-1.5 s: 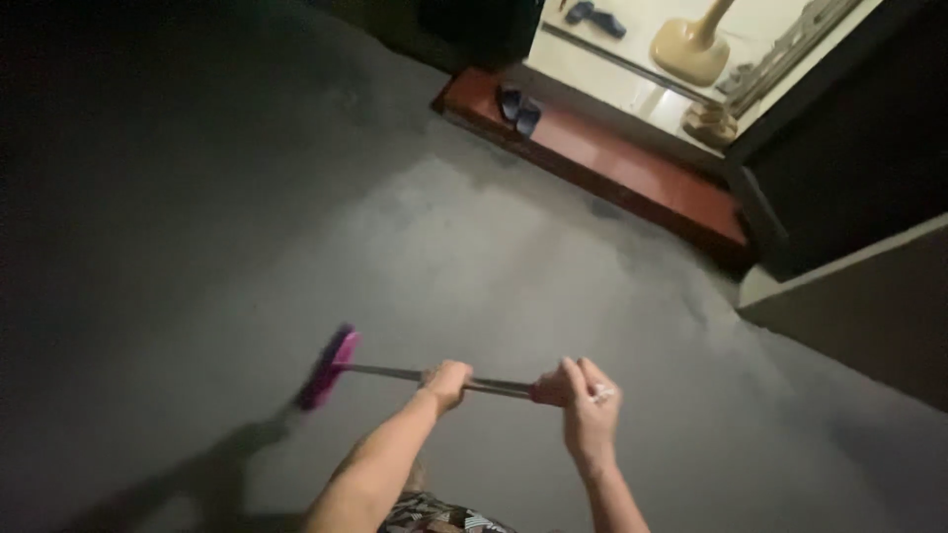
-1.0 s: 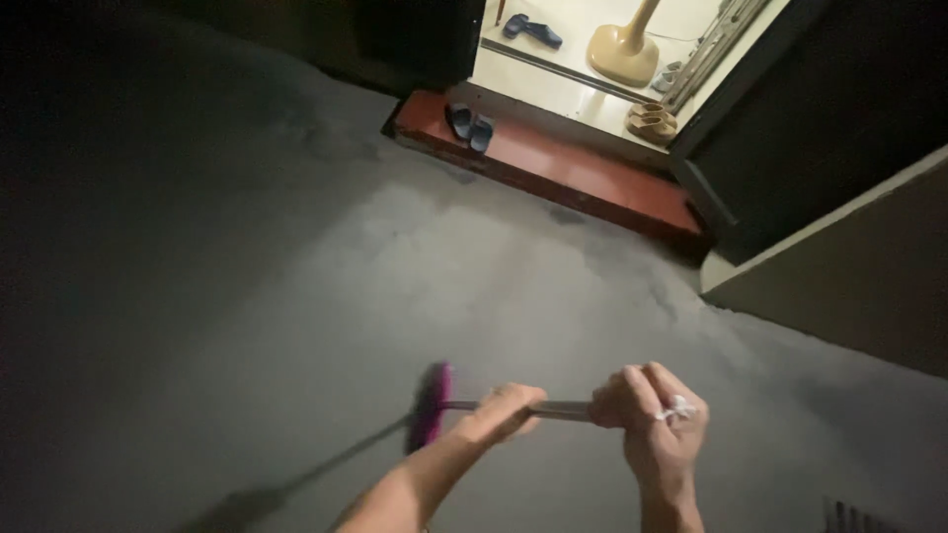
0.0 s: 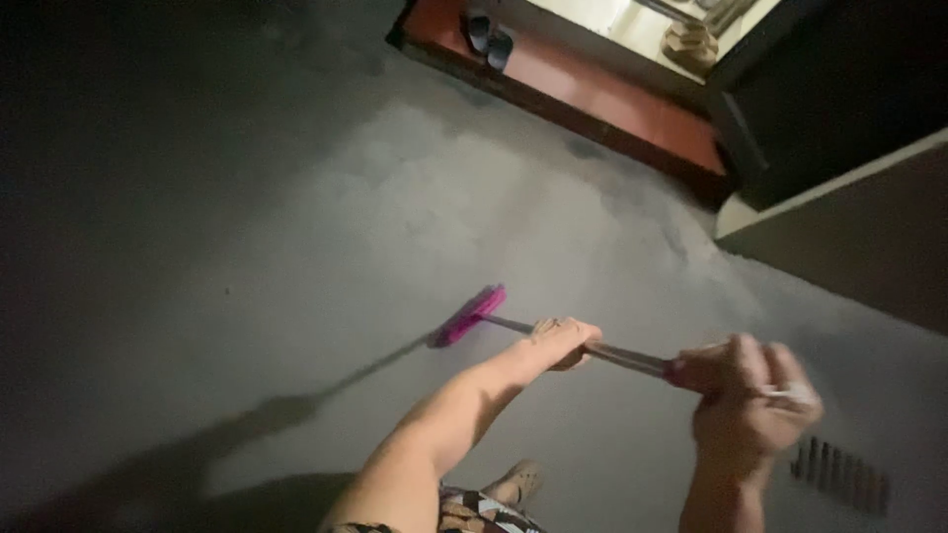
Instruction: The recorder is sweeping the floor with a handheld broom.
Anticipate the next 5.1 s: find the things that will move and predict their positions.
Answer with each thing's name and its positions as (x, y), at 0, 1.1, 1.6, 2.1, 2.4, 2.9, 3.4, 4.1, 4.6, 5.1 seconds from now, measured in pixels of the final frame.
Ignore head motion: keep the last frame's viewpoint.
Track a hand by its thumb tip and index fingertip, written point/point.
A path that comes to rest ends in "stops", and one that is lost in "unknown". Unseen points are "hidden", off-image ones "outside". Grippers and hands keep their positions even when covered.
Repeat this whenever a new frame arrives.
broom with pink head and metal handle: (530, 329) (556, 407) (456, 443) (612, 450) (462, 377) (511, 340) (491, 384) (525, 412) (489, 432) (553, 443)
left hand: (584, 350)/(587, 350) (588, 415)/(600, 412) (494, 427)/(496, 427) (594, 442)/(597, 438) (516, 366)/(510, 381) (541, 330)/(530, 349) (539, 404)/(541, 399) (581, 428)/(566, 428) (523, 440)/(532, 437) (574, 427)/(575, 448)
right hand: (738, 337)/(713, 355) (795, 479)/outside (656, 434)/(653, 462) (724, 467)/(725, 519) (667, 394)/(647, 411) (669, 361)/(651, 385) (762, 459)/(734, 491) (659, 469)/(663, 517) outside (729, 478)/(725, 511)

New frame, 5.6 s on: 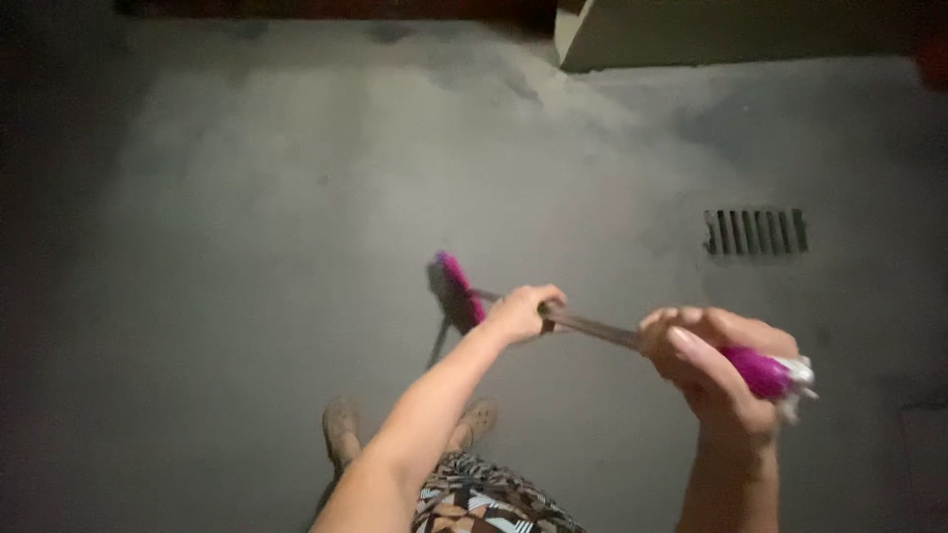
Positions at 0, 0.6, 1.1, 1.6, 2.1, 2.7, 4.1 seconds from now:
broom with pink head and metal handle: (551, 311) (556, 315) (499, 266) (406, 316) (548, 228) (408, 227) (481, 218)
left hand: (568, 324)/(567, 306) (550, 316)/(549, 323) (538, 261)/(546, 261) (439, 292)/(439, 302) (588, 250)/(593, 246) (459, 239)/(460, 239) (538, 228)/(535, 228)
right hand: (683, 333)/(686, 366) (588, 293)/(604, 319) (694, 253)/(693, 287) (541, 248)/(544, 273) (644, 202)/(644, 227) (557, 163)/(557, 188) (582, 150)/(587, 174)

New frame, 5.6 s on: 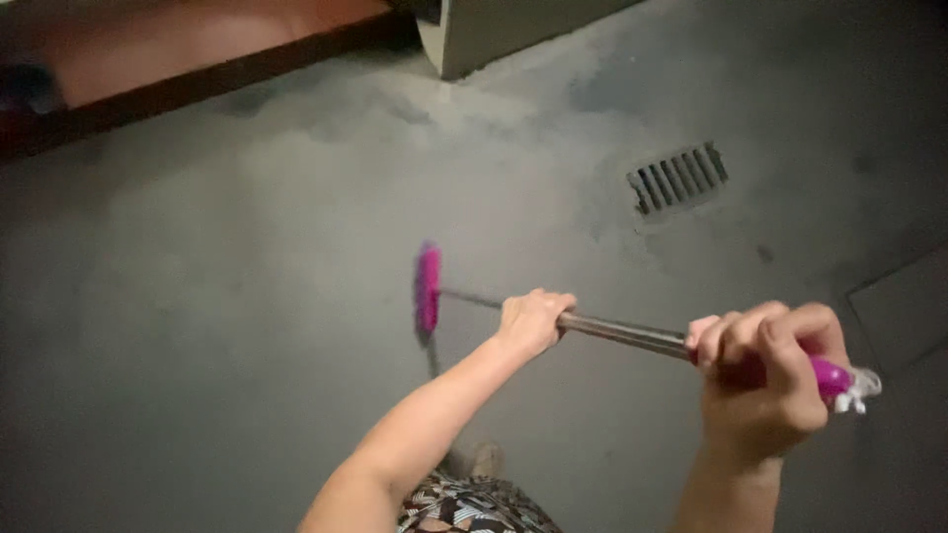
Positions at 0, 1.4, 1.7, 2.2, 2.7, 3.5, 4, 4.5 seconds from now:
broom with pink head and metal handle: (498, 305) (570, 241) (594, 204) (494, 261) (585, 152) (552, 155) (679, 37) (641, 70)
left hand: (564, 322)/(569, 313) (596, 238)/(602, 233) (619, 220)/(626, 215) (518, 261)/(514, 254) (612, 162)/(605, 166) (570, 183)/(569, 174) (683, 86)/(688, 74) (635, 110)/(632, 105)
right hand: (782, 318)/(767, 353) (760, 127)/(765, 155) (766, 143)/(757, 165) (675, 161)/(669, 186) (741, 64)/(731, 97) (699, 6)/(712, 33) outside outside

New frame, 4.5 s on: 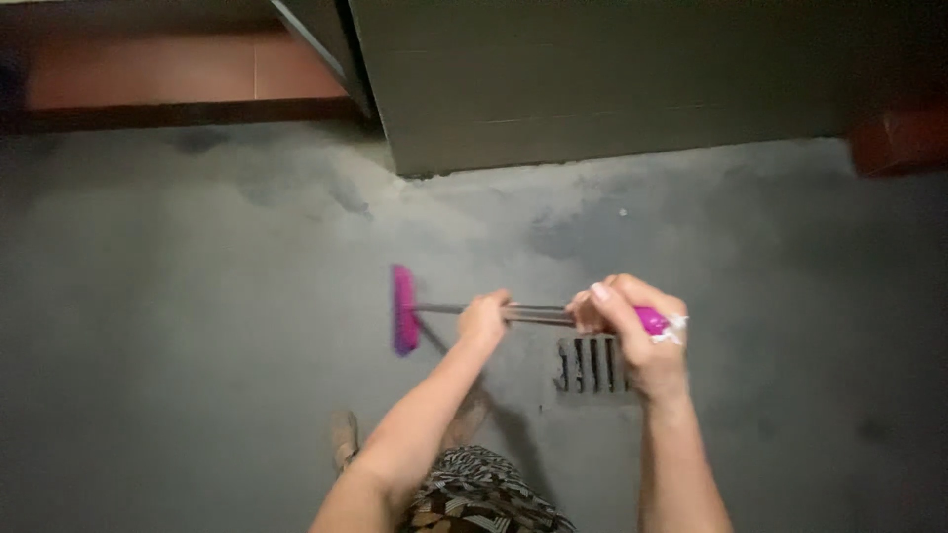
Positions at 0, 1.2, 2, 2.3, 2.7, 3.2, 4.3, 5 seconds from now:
broom with pink head and metal handle: (456, 309) (520, 173) (542, 215) (652, 188) (602, 168) (593, 168) (690, 152) (617, 143)
left hand: (507, 314)/(508, 306) (555, 212)/(565, 201) (579, 244)/(578, 235) (673, 216)/(674, 212) (613, 201)/(611, 187) (597, 196)/(596, 192) (707, 197)/(709, 193) (617, 178)/(617, 173)
right hand: (602, 290)/(596, 320) (669, 134)/(656, 159) (743, 117)/(741, 150) (795, 120)/(793, 155) (836, 108)/(818, 137) (789, 109)/(767, 128) (903, 45)/(888, 90) (811, 66)/(806, 85)

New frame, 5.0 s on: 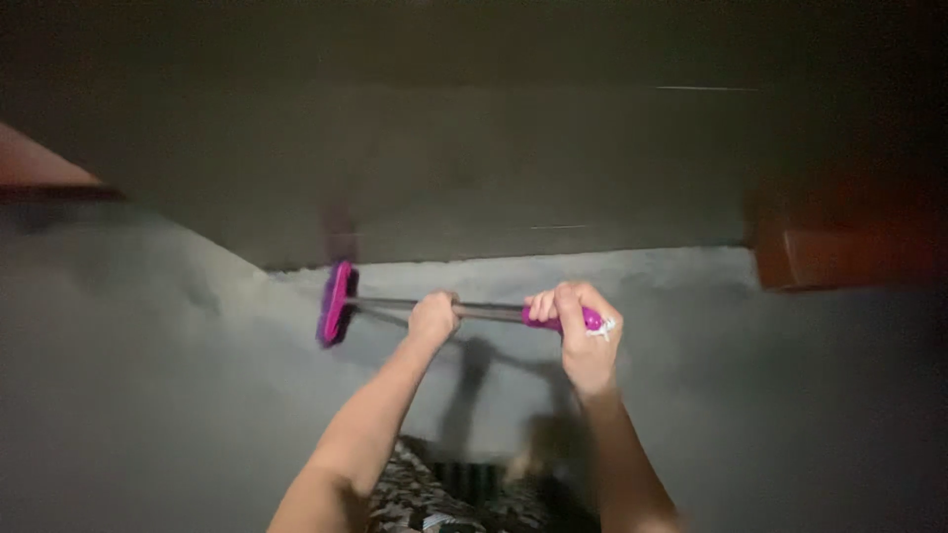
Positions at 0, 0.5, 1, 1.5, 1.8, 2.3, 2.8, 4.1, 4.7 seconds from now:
broom with pink head and metal handle: (409, 305) (596, 313) (543, 385) (641, 351) (518, 308) (637, 323) (561, 340) (727, 317) (727, 370)
left hand: (453, 311)/(457, 302) (624, 331)/(632, 313) (574, 369)/(563, 370) (676, 366)/(682, 354) (543, 316)/(541, 310) (667, 349)/(679, 333) (604, 368)/(607, 352) (729, 341)/(720, 332) (718, 364)/(709, 359)
right hand: (559, 291)/(552, 314) (836, 283)/(823, 318) (734, 332)/(743, 365) outside/(935, 402) (722, 306)/(718, 336) (924, 325)/(877, 360) (802, 367)/(802, 353) outside outside

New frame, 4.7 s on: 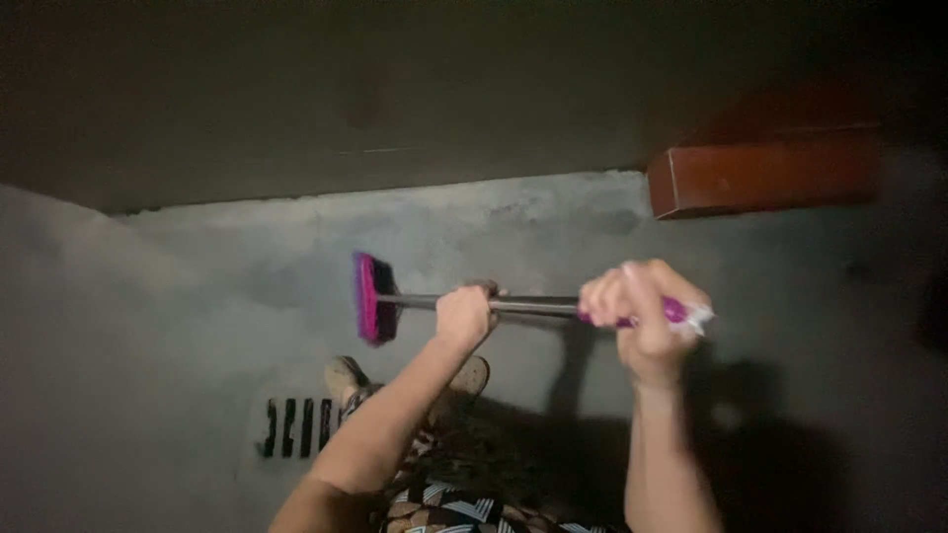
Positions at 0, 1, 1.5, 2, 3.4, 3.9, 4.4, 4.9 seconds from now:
broom with pink head and metal handle: (432, 302) (449, 401) (631, 401) (610, 360) (722, 294) (634, 307) (811, 356) (731, 398)
left hand: (501, 301)/(497, 297) (523, 367)/(512, 363) (667, 386)/(669, 370) (618, 356)/(605, 326) (720, 311)/(716, 309) (648, 324)/(645, 317) (813, 353)/(806, 345) (701, 379)/(694, 373)
right hand: (638, 273)/(630, 314) (662, 450)/(657, 493) (903, 465)/(884, 507) (876, 428)/(845, 448) outside (940, 341)/(914, 372) outside outside

